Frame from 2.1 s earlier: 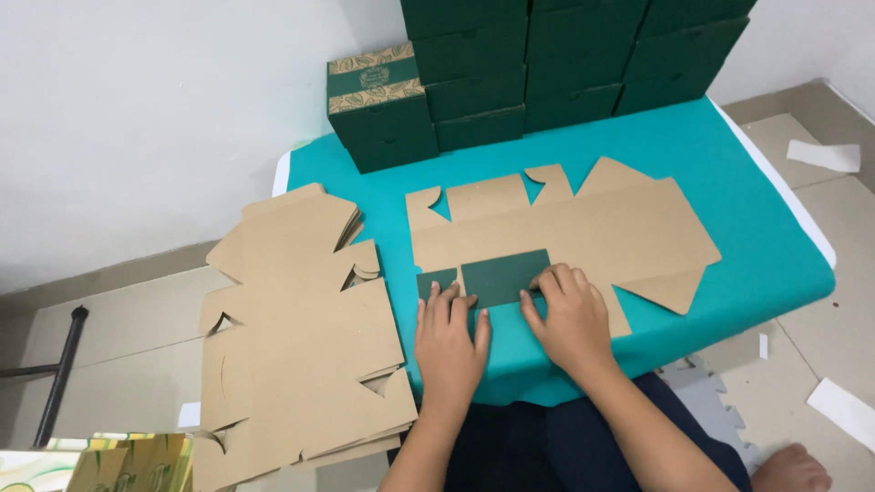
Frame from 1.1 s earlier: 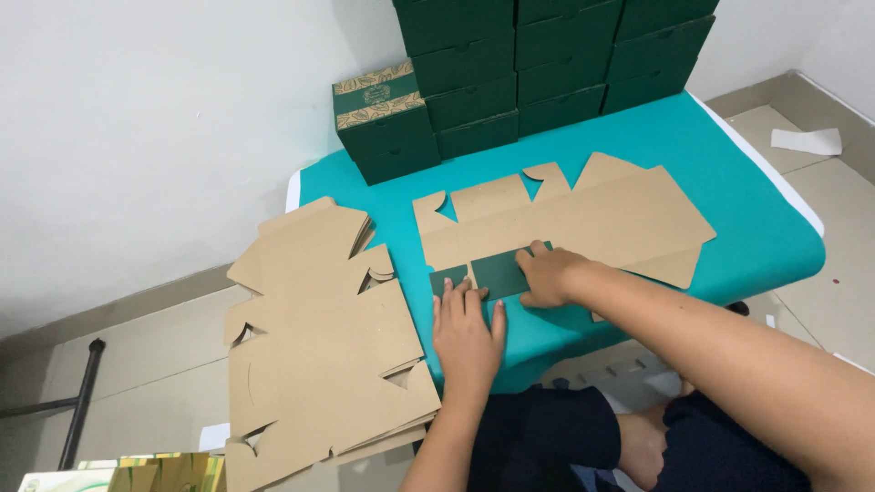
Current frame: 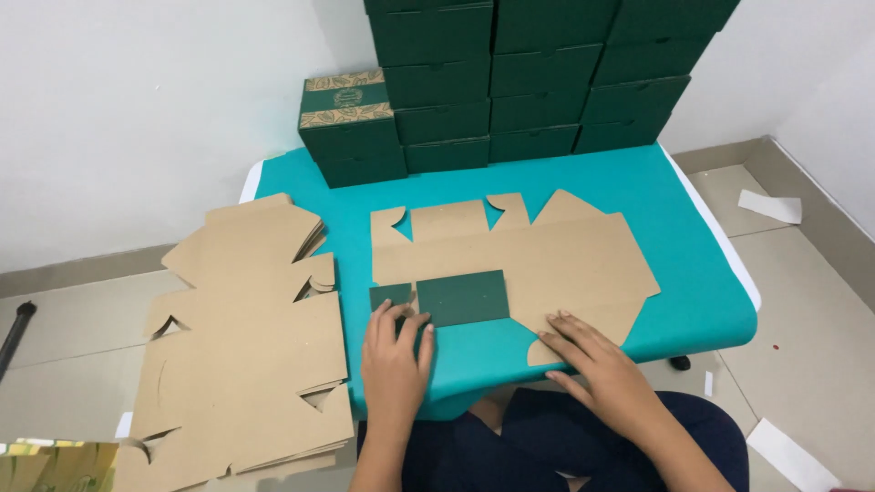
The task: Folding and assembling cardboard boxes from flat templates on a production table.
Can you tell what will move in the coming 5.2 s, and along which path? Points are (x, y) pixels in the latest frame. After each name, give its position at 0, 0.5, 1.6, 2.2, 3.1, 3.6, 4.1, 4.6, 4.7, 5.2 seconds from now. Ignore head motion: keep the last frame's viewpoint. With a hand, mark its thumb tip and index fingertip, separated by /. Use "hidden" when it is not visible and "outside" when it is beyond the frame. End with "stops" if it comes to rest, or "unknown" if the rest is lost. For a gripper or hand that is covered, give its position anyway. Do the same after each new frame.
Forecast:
green and brown folding cardboard box: (509, 271) (512, 262) (513, 258) (510, 260) (506, 259) (508, 257) (505, 257) (503, 258) (505, 258) (611, 290)
left hand: (428, 327)/(425, 318) (543, 345)/(517, 302) (555, 358)/(530, 304) (556, 350)/(529, 307) (591, 355)/(566, 301) (593, 365)/(567, 299) (592, 381)/(567, 301) (594, 381)/(569, 299) (595, 377)/(570, 299) (610, 442)/(577, 358)
right hand: (547, 376)/(538, 332) (552, 350)/(545, 298) (533, 291)/(538, 264) (603, 351)/(617, 308) (603, 299)/(611, 289) (603, 308)/(604, 289) (600, 303)/(615, 266) (592, 221)/(590, 199) (585, 210)/(581, 186) (733, 306)/(742, 317)

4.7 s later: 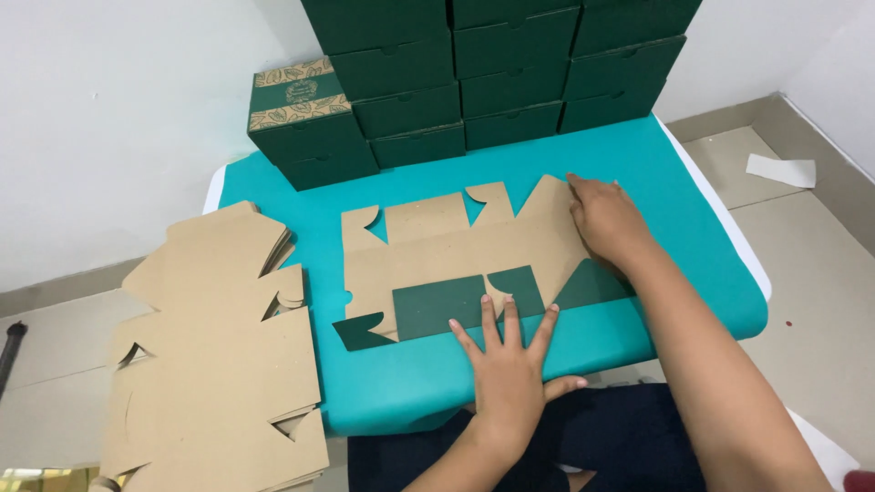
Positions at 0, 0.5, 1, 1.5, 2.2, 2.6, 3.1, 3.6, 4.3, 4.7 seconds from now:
green and brown folding cardboard box: (487, 258) (605, 286) (577, 282) (518, 283) (522, 284) (517, 283) (524, 283) (508, 290) stops
left hand: (588, 386)/(557, 303) (604, 464)/(565, 371) (462, 388)/(409, 336) (417, 374)/(382, 336) (439, 379)/(395, 339) (434, 399)/(404, 346) (482, 368)/(488, 328) (454, 358)/(451, 317) (462, 354)/(467, 319) (482, 355)/(481, 320)
right hand: (573, 200)/(568, 172) (739, 301)/(749, 311) (572, 395)/(568, 370) (421, 339)/(425, 318) (456, 360)/(456, 340) (456, 385)/(455, 344) (524, 390)/(515, 357) (479, 341)/(478, 316) (469, 332)/(471, 308) (477, 355)/(466, 314)

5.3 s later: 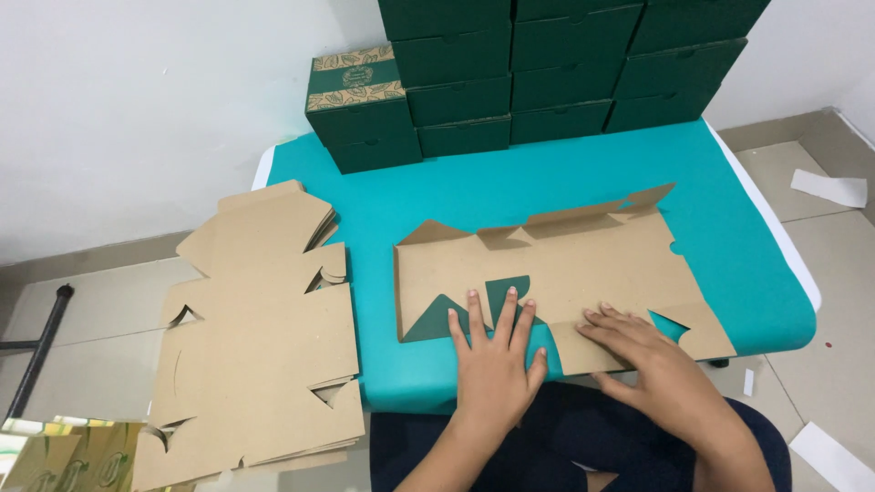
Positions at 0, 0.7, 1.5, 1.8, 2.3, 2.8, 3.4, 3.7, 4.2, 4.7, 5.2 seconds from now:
left hand: (546, 349)/(533, 300) (553, 351)/(549, 302) (551, 349)/(552, 308) (552, 349)/(543, 297) (575, 353)/(531, 290) (592, 310)/(577, 266) (587, 310)/(595, 306) (590, 311)/(596, 306) (581, 341)/(587, 330) (543, 343)/(528, 309) (603, 342)/(592, 295)
right hand: (590, 377)/(574, 328) (597, 301)/(619, 265) (661, 375)/(664, 309) (724, 327)/(746, 272) (699, 290)/(711, 258) (695, 315)/(704, 278) (669, 285)/(675, 275) (633, 288)/(629, 283) (629, 291)/(620, 281) (615, 287)/(618, 279) (618, 290)/(618, 285)

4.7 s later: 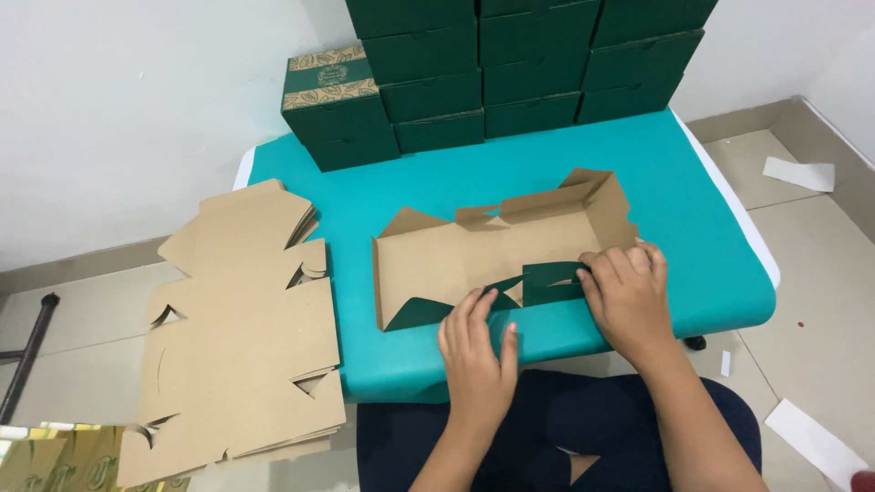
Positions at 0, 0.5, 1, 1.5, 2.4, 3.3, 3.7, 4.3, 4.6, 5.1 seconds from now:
green and brown folding cardboard box: (509, 250) (511, 244) (517, 246) (523, 237) (500, 252) (511, 254) (509, 251) stops
left hand: (509, 325)/(496, 293) (565, 321)/(554, 277) (563, 314)/(549, 270) (577, 312)/(573, 272) (527, 343)/(516, 319) (464, 326)/(460, 302) (461, 321)/(454, 308) (460, 319)/(457, 301) (469, 328)/(468, 305) (468, 331)/(471, 307)
right hand: (580, 271)/(584, 263) (583, 273)/(584, 269) (587, 275)/(583, 283) (587, 277)/(583, 284) (619, 291)/(624, 267) (542, 306)/(529, 291) (557, 301)/(551, 299) (555, 309)/(559, 315) (523, 303)/(523, 297) (498, 313)/(486, 304)

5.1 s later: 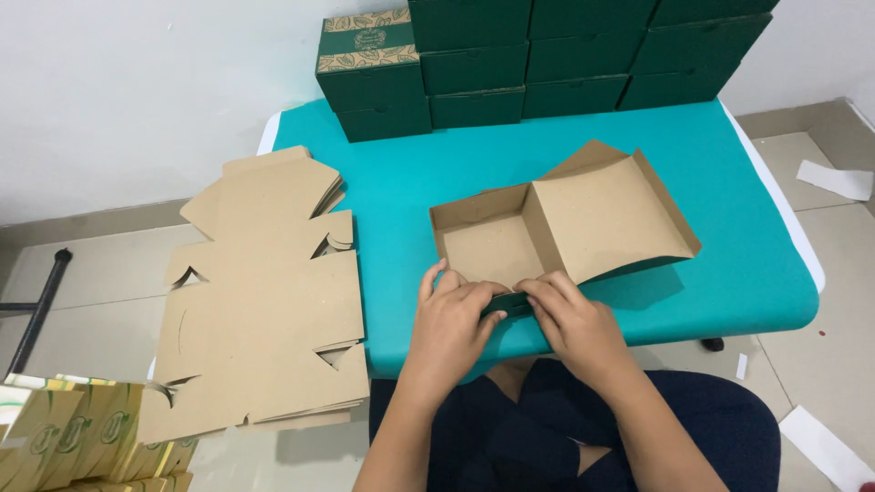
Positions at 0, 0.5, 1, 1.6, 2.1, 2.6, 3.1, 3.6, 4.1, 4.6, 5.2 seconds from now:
green and brown folding cardboard box: (547, 232) (548, 234) (545, 233) (548, 232) (568, 220) (563, 160) (518, 134) (513, 159) stops
left hand: (501, 316)/(506, 292) (503, 314)/(506, 286) (490, 294)/(481, 273) (530, 325)/(518, 253) (482, 167)/(490, 167) (526, 141)/(510, 132) (458, 110)/(456, 87) (466, 142)/(458, 108) (455, 153)/(457, 111) stops
right hand: (532, 300)/(519, 289) (526, 305)/(516, 291) (524, 310)/(516, 293) (534, 309)/(524, 306) (678, 176)/(649, 175) (627, 79)/(608, 48) (580, 106)/(580, 52) (576, 134)/(561, 81) (576, 147)/(554, 89) stops

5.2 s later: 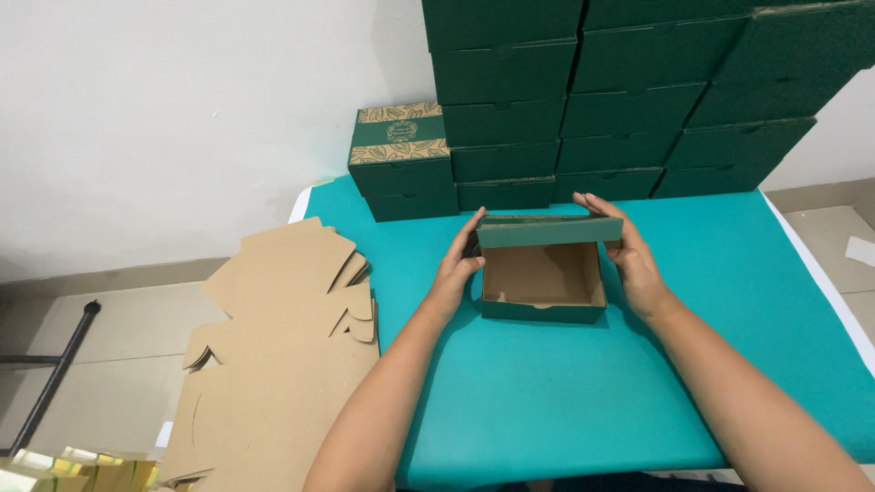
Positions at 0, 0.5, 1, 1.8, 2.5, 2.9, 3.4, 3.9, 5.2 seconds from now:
left hand: (488, 259)/(488, 206) (486, 258)/(488, 207) (483, 257)/(486, 207) (488, 257)/(487, 206) (487, 254)/(484, 206) (486, 256)/(488, 205) (483, 255)/(483, 205) (488, 255)/(485, 205) (583, 323)/(616, 297)
right hand: (612, 258)/(588, 197) (612, 256)/(586, 198) (612, 257)/(587, 196) (610, 263)/(586, 198) (609, 259)/(585, 197) (607, 259)/(585, 198) (607, 259)/(585, 198) (610, 257)/(585, 197) (589, 260)/(569, 220)

